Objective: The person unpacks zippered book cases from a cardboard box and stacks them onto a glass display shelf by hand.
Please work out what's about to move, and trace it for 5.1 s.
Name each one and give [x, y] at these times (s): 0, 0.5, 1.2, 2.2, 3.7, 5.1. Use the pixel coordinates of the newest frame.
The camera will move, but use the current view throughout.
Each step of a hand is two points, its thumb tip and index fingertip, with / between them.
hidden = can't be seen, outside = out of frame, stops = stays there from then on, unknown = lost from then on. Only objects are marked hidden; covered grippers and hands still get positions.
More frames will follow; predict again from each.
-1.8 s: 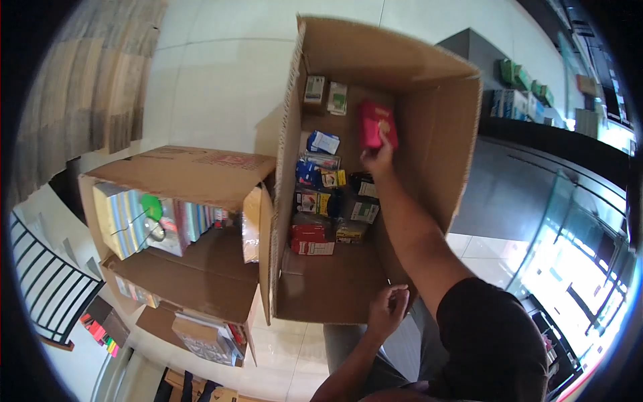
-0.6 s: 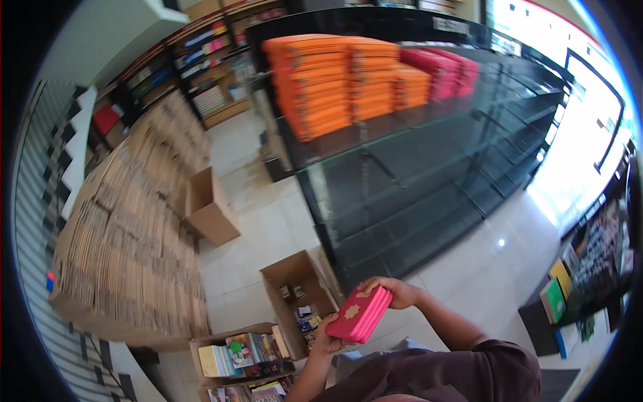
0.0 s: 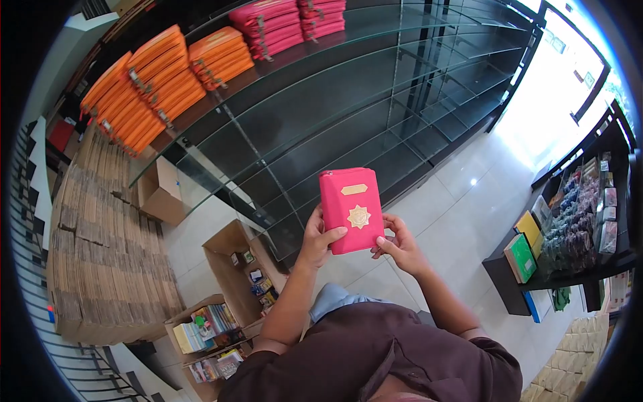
pink zippered book case: [353, 210] [392, 152] [435, 113] [401, 127] outside outside
pink zippered book case: [301, 219] [356, 143] [405, 120] [379, 129] [338, 227] [370, 102]
left hand: [346, 230]/[337, 199] [359, 150]/[359, 145] [398, 112]/[406, 116] [405, 128]/[385, 127] [323, 238]/[324, 225] [359, 111]/[349, 101]
right hand: [380, 237]/[378, 216] [407, 157]/[406, 152] [447, 106]/[451, 101] [429, 121]/[413, 113] outside [414, 111]/[399, 95]

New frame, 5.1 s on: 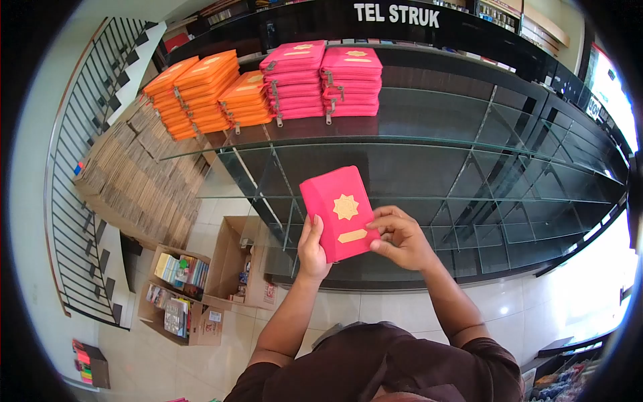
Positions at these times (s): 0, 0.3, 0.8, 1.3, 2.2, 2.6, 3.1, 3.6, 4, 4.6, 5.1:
pink zippered book case: [340, 213] [359, 198] [362, 47] [355, 49] [349, 46] stops
left hand: [315, 218]/[325, 201] [306, 213]/[336, 192] [330, 268]/[336, 263] [320, 300]/[321, 301] [270, 257]/[263, 248] unknown
right hand: [372, 249]/[368, 223] [401, 225]/[400, 210] [388, 41]/[383, 41] [369, 60]/[376, 48] [393, 35]/[401, 14] unknown

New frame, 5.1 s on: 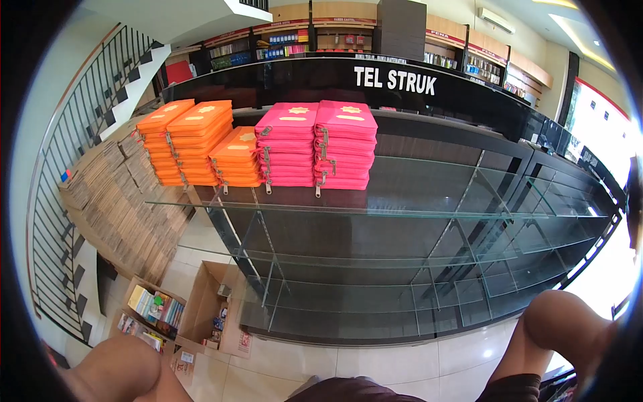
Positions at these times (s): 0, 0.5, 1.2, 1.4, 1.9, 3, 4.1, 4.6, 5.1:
left hand: outside outside outside outside outside [305, 375]/[303, 372] outside [180, 362]/[185, 365] [188, 332]/[190, 335]

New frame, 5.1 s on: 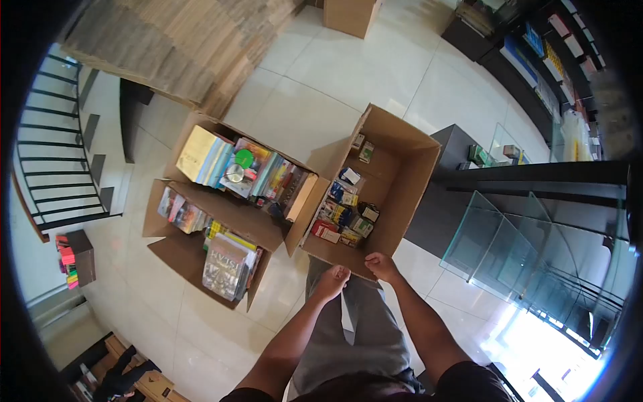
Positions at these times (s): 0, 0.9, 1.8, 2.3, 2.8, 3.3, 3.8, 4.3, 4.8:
bunch of small red packets: [325, 233] [325, 233] [325, 233] [324, 228] [324, 228] [340, 244] [337, 277] [331, 304] [324, 342]
left hand: [349, 272]/[348, 274] [335, 269]/[335, 269] [338, 268]/[338, 266] [339, 266]/[339, 266] [339, 264]/[339, 263] [339, 269]/[334, 264] [351, 288]/[346, 279] [329, 302]/[345, 289] [318, 329]/[340, 314]
right hand: [365, 264]/[366, 260] [325, 239]/[328, 225] [326, 230]/[328, 224] [322, 236]/[327, 224] [323, 236]/[326, 223] [339, 249]/[343, 237] [341, 294]/[355, 276] [331, 342]/[353, 308] [316, 377]/[336, 353]

